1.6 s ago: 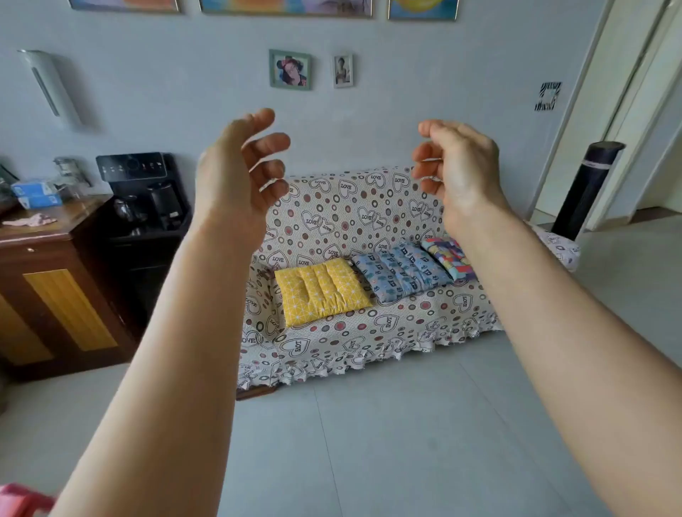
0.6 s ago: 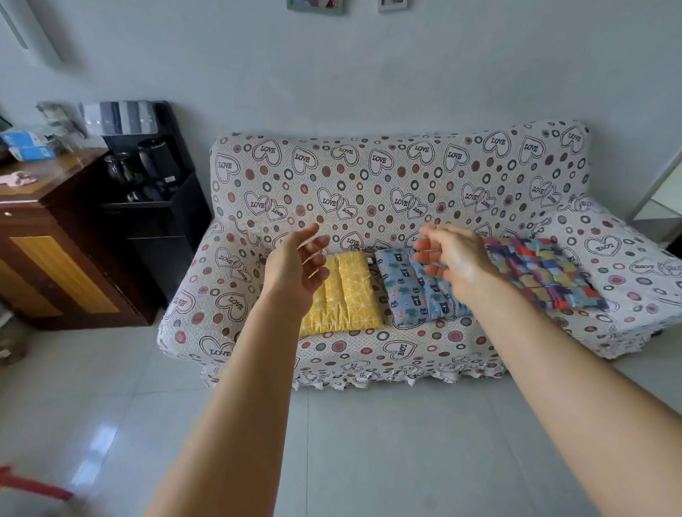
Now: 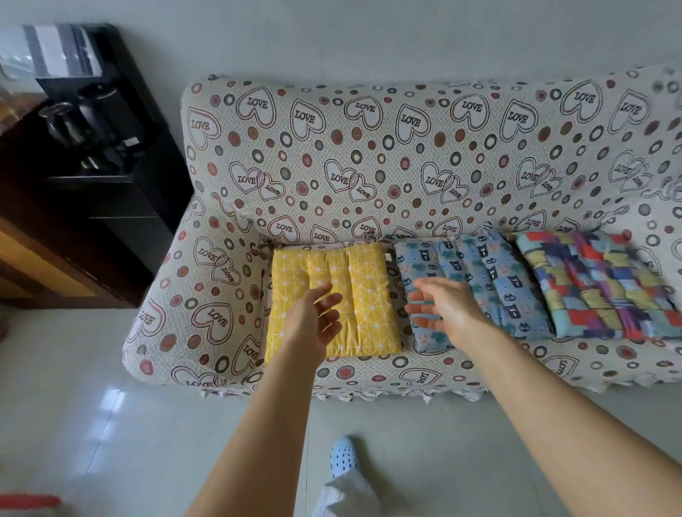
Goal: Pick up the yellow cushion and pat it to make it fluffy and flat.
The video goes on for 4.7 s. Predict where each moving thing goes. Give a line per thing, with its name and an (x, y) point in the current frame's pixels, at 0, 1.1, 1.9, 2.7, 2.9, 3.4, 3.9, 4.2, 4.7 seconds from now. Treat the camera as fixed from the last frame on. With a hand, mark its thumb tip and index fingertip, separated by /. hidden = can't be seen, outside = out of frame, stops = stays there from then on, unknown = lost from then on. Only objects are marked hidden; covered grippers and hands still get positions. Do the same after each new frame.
yellow patterned cushion: (334, 298) (332, 302) (358, 262) (349, 191) (360, 197) (352, 164) (398, 166) (395, 196) (312, 162)
left hand: (331, 292)/(336, 288) (338, 331)/(338, 347) (342, 202)/(354, 236) (334, 105)/(345, 123) (297, 100)/(317, 122) (146, 156)/(172, 151) (183, 155)/(215, 164) (367, 186)/(382, 194) (296, 135)/(323, 143)
right hand: (419, 286)/(414, 284) (373, 307)/(392, 311) (357, 235)/(359, 236) (366, 116)/(360, 118) (343, 103)/(364, 90) (335, 59)/(368, 69) (385, 46)/(402, 63) (346, 37)/(363, 59) outside/(293, 33)

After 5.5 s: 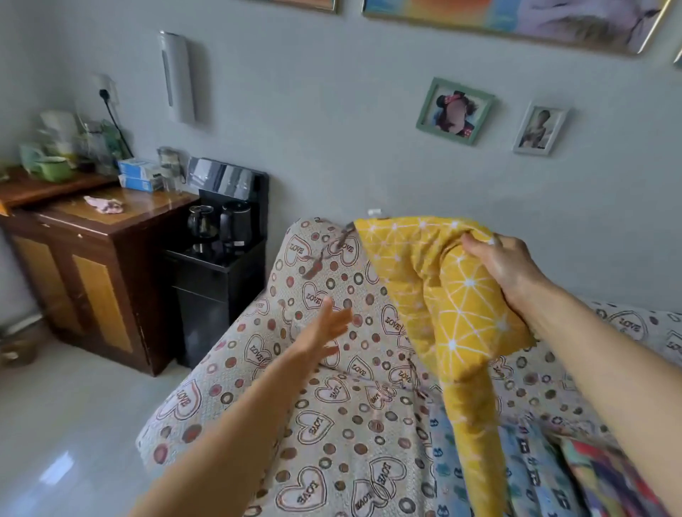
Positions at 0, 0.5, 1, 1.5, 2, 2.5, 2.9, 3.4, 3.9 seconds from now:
yellow patterned cushion: (448, 320) (431, 367) (350, 317) (388, 345) (432, 342) (410, 335) (390, 332) (365, 341) (339, 319)
left hand: (333, 299)/(357, 316) (373, 330)/(378, 340) (317, 265)/(326, 278) (211, 262)/(226, 268) (251, 273)/(282, 278) (278, 254)/(311, 256) (326, 287)/(339, 296) (178, 292)/(215, 287) (174, 309)/(209, 308)
right hand: (459, 233)/(460, 239) (396, 237)/(396, 240) (387, 240)/(385, 248) (418, 258)/(416, 257) (426, 263)/(426, 266) (444, 262)/(442, 271) (386, 254)/(388, 264) (389, 246)/(387, 247) (331, 233)/(333, 241)

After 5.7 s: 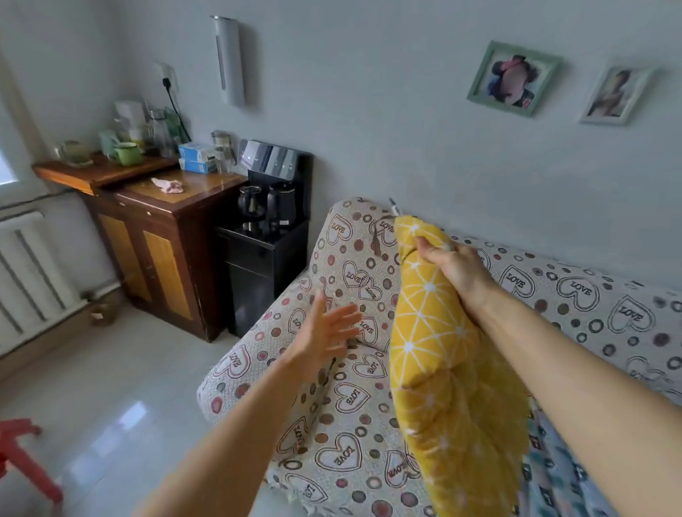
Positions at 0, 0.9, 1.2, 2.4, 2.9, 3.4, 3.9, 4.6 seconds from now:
yellow patterned cushion: (453, 368) (432, 320) (460, 364) (438, 382) (410, 351) (425, 332) (411, 324) (415, 298)
left hand: (330, 295)/(363, 313) (283, 269)/(298, 270) (369, 290)/(399, 307) (463, 300)/(436, 305) (434, 280)/(462, 270) (428, 254)/(444, 248) (417, 264)/(437, 257) (434, 232)/(447, 220)
right hand: (413, 240)/(412, 249) (458, 236)/(456, 241) (479, 242)/(482, 257) (412, 332)/(406, 303) (438, 328)/(443, 305) (628, 321)/(623, 320) (486, 311)/(475, 299) (500, 346)/(493, 339)

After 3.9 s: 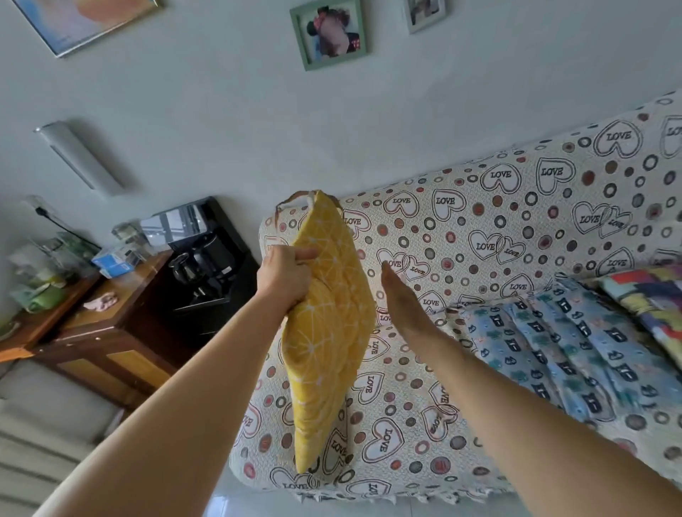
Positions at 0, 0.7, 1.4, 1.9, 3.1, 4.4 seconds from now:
yellow patterned cushion: (328, 320) (315, 297) (315, 335) (319, 338) (323, 346) (286, 360)
left hand: (300, 266)/(319, 247) (294, 231)/(302, 212) (292, 263)/(298, 242) (306, 275)/(309, 246) (274, 260)/(282, 238) (266, 240)/(273, 220)
right hand: (386, 268)/(381, 258) (419, 289)/(418, 281) (458, 260)/(454, 256) (376, 258)/(370, 253) (363, 228)/(351, 238) (344, 285)/(351, 283)

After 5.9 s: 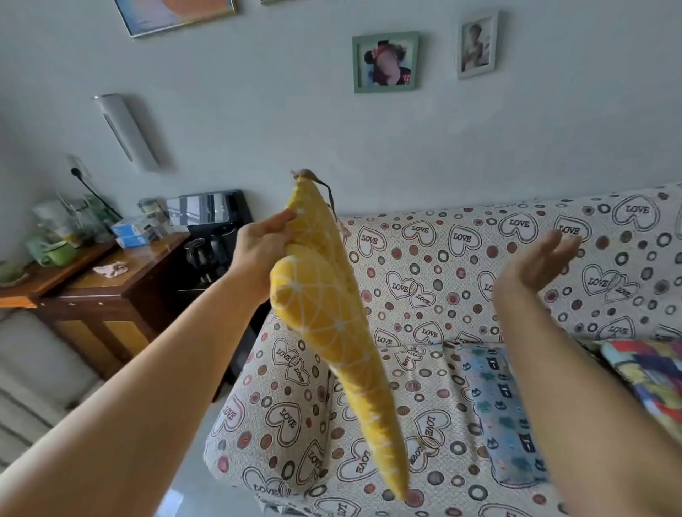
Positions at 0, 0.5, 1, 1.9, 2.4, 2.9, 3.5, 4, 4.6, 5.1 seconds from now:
yellow patterned cushion: (332, 314) (314, 338) (267, 376) (326, 332) (312, 337) (296, 349) (317, 358) (299, 344) (377, 351) (373, 353)
left hand: (296, 232)/(298, 212) (290, 255)/(291, 231) (286, 265)/(286, 248) (297, 250)/(296, 227) (297, 260)/(300, 237) (296, 236)/(288, 214) (292, 267)/(284, 246) (294, 271)/(293, 247) (328, 293)/(290, 258) (330, 275)/(297, 252)
right hand: (546, 227)/(562, 233) (511, 233)/(502, 245) (389, 301)/(385, 300) (516, 224)/(522, 225) (469, 229)/(458, 238) (410, 283)/(403, 287) (480, 271)/(471, 282) (378, 313)/(366, 318) (335, 336)/(346, 311) (352, 292)/(348, 282)

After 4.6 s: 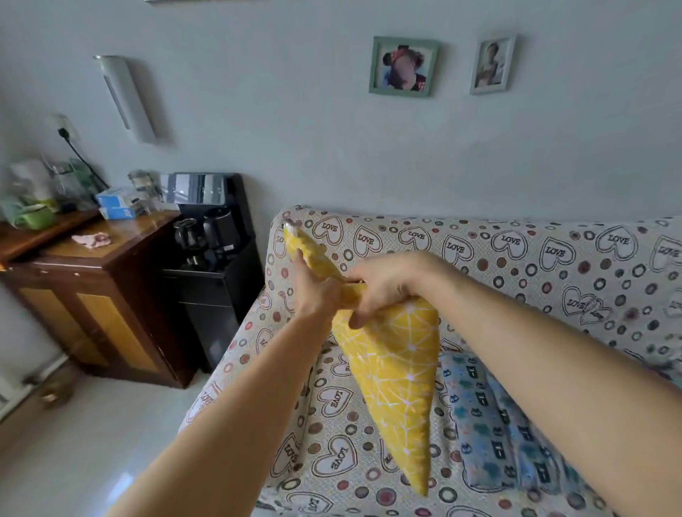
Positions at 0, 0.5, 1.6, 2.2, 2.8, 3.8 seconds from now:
yellow patterned cushion: (384, 346) (377, 348) (419, 317) (406, 346) (383, 364) (377, 393)
left hand: (340, 285)/(302, 246) (342, 267)/(310, 241) (342, 342)/(341, 373) (331, 338)/(334, 346) (330, 358)/(329, 365) (328, 396)/(316, 391)
right hand: (348, 327)/(357, 304) (363, 287)/(359, 276) (456, 273)/(460, 263) (448, 330)/(455, 338) (425, 377)/(432, 378) (421, 407)/(433, 418)

